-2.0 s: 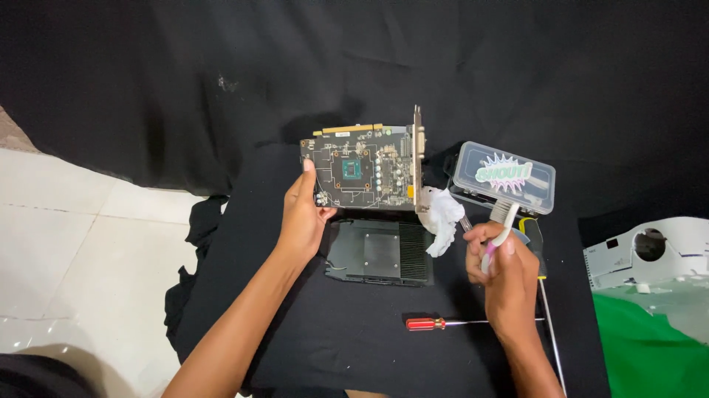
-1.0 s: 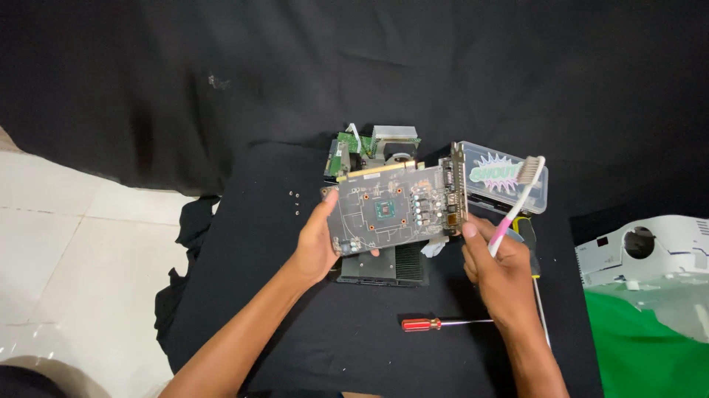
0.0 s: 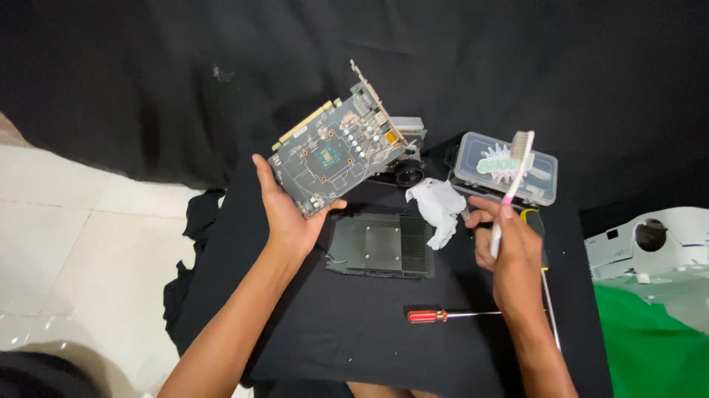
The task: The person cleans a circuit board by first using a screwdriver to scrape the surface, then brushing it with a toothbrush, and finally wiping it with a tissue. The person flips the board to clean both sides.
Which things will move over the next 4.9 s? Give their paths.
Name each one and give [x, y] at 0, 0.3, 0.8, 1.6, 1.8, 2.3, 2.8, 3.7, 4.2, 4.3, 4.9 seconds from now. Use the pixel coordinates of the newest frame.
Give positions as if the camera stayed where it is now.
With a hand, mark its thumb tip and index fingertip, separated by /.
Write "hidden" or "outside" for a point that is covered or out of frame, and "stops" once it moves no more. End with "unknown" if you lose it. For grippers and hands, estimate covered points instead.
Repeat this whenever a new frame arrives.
black graphics card circuit board: [336, 154] [334, 148] [385, 182] [409, 203] [405, 206] [390, 186] [382, 183] [375, 177] stops
pink and white toothbrush: [508, 197] [487, 197] [444, 207] [421, 221] [424, 217] [440, 206] [435, 212] [453, 214] [459, 213] [442, 230] [451, 215]
left hand: [251, 150]/[306, 148] [243, 145]/[306, 143] [300, 160]/[371, 166] [336, 193]/[387, 202] [349, 192]/[393, 218] [343, 182]/[376, 192] [328, 176]/[367, 175] [322, 175]/[357, 168] [315, 170]/[354, 181] [316, 169]/[357, 180] [317, 172]/[361, 182]
right hand: [507, 205]/[472, 199] [486, 218]/[469, 216] [452, 224]/[443, 219] [429, 246]/[417, 242] [430, 236]/[418, 236] [448, 228]/[434, 239] [444, 235]/[434, 253] [470, 243]/[455, 252] [469, 236]/[460, 242] [454, 245]/[446, 253] [462, 233]/[456, 246]

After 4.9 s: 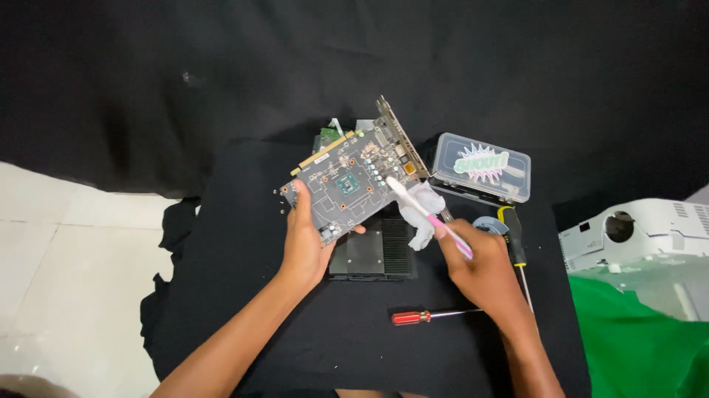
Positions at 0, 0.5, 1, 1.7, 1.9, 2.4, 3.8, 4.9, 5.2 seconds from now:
black graphics card circuit board: [353, 181] [359, 185] [379, 202] [377, 197] [377, 200] [375, 197] [368, 195] [354, 190] [351, 186]
pink and white toothbrush: [429, 217] [444, 207] [440, 205] [434, 206] [428, 208] [435, 204] [431, 209] [431, 210] [427, 217]
left hand: [293, 179]/[338, 187] [301, 178]/[345, 184] [332, 188]/[353, 231] [326, 201]/[359, 206] [327, 203]/[355, 208] [324, 202]/[354, 196] [319, 200]/[317, 236] [299, 185]/[333, 185] [295, 193]/[322, 178]
right hand: [440, 233]/[435, 247] [455, 224]/[452, 233] [446, 224]/[439, 237] [439, 229]/[442, 230] [436, 232]/[437, 234] [443, 229]/[442, 231] [441, 231]/[449, 244] [440, 229]/[442, 237] [441, 230]/[449, 259]

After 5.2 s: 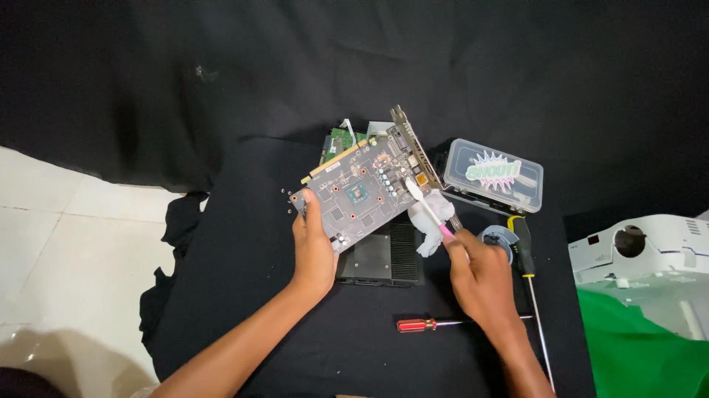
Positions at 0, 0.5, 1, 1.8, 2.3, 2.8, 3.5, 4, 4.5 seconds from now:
black graphics card circuit board: [363, 189] [358, 185] [367, 188] [377, 199] [380, 201] [362, 185] [374, 194] [370, 191] [359, 188]
pink and white toothbrush: [439, 224] [441, 221] [416, 236] [408, 204] [413, 204] [423, 196] [433, 193] [429, 194] [421, 198]
left hand: [307, 195]/[333, 180] [300, 189]/[322, 184] [307, 191]/[326, 188] [318, 197]/[334, 237] [317, 198]/[329, 240] [290, 181]/[340, 198] [308, 185]/[316, 230] [307, 189]/[327, 228] [297, 180]/[340, 212]
right hand: [452, 238]/[460, 268] [451, 238]/[448, 257] [425, 252]/[422, 266] [417, 224]/[411, 246] [422, 222]/[412, 240] [436, 222]/[420, 239] [445, 218]/[433, 235] [440, 221]/[435, 227] [435, 225]/[440, 227]

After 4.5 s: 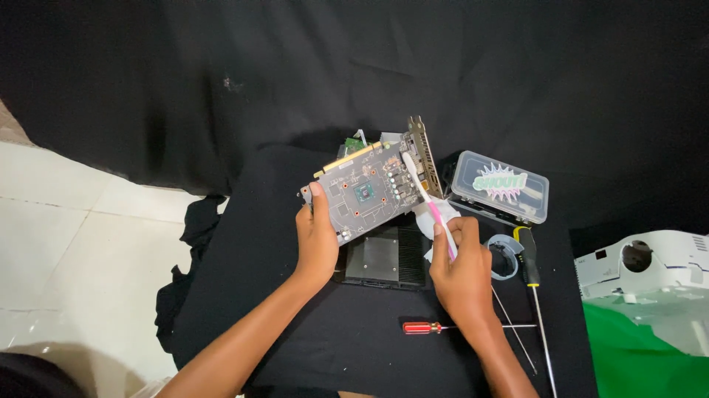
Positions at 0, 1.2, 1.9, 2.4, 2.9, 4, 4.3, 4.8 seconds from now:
pink and white toothbrush: [429, 203] [438, 203] [441, 202] [447, 199] [448, 197] [444, 200] [445, 201] [438, 203]
left hand: [315, 180]/[352, 211] [321, 199]/[347, 231] [322, 192]/[357, 213] [324, 189]/[357, 220] [320, 194]/[353, 220] [322, 198]/[353, 230] [322, 195]/[354, 220] [323, 197]/[350, 225]
right hand: [441, 229]/[446, 232] [446, 232]/[446, 235] [448, 234]/[447, 236] [452, 230]/[452, 233] [456, 226]/[459, 229] [448, 230]/[448, 234] stops

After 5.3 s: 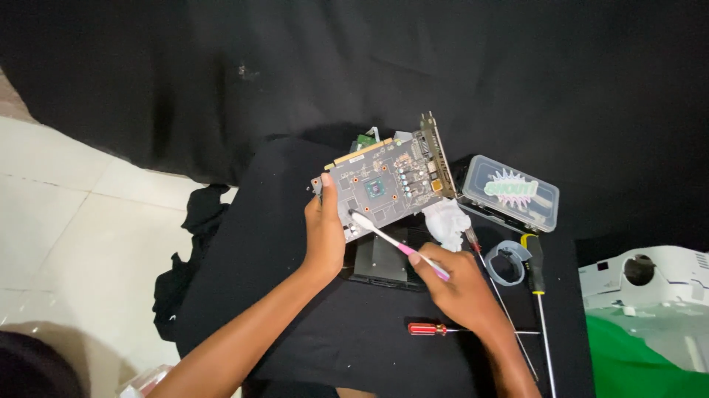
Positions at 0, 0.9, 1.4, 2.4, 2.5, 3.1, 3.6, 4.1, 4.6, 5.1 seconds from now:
black graphics card circuit board: [382, 185] [384, 184] [377, 178] [370, 174] [368, 173] [374, 177] [385, 187] [384, 186] [392, 196] [398, 202]
pink and white toothbrush: [399, 245] [413, 243] [432, 227] [449, 216] [428, 232] [437, 222] [428, 227] stops
left hand: [327, 177]/[351, 203] [323, 176]/[360, 173] [316, 162]/[357, 179] [309, 163]/[349, 169] [308, 163]/[348, 169] [313, 165]/[352, 174] [325, 169]/[362, 189] [325, 171]/[363, 188] [338, 182]/[359, 216] [339, 186]/[348, 224]
right hand: [412, 256]/[425, 281] [426, 254]/[430, 270] [448, 242]/[448, 263] [462, 230]/[461, 250] [443, 244]/[447, 263] [451, 234]/[453, 250] [444, 236]/[448, 254] [448, 242]/[450, 261] [443, 241]/[446, 259] [441, 242]/[444, 260]

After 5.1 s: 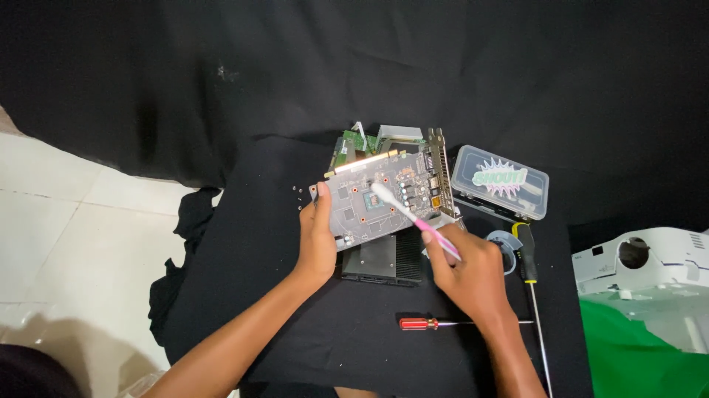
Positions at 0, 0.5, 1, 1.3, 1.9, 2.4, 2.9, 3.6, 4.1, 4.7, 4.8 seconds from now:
black graphics card circuit board: [382, 197] [380, 197] [379, 197] [381, 198] [362, 182] [372, 207] [375, 223] [380, 220] [379, 213] [385, 226] [385, 226]
pink and white toothbrush: [415, 220] [413, 222] [419, 225] [407, 230] [456, 207] [460, 231] [463, 246] [469, 225] [463, 237] [472, 239] [469, 241]
left hand: [322, 183]/[334, 221] [320, 179]/[354, 212] [320, 184]/[349, 211] [323, 188]/[341, 216] [301, 174]/[339, 167] [331, 173]/[363, 176] [347, 180]/[367, 198] [354, 175]/[367, 203] [345, 166]/[365, 198] [351, 175]/[366, 211] [349, 175]/[366, 213]
right hand: [428, 235]/[432, 253] [423, 238]/[426, 252] [428, 239]/[431, 260] [415, 248]/[424, 267] [462, 225]/[459, 238] [468, 236]/[462, 253] [465, 246]/[458, 256] [474, 233]/[463, 250] [468, 242]/[462, 252] stops

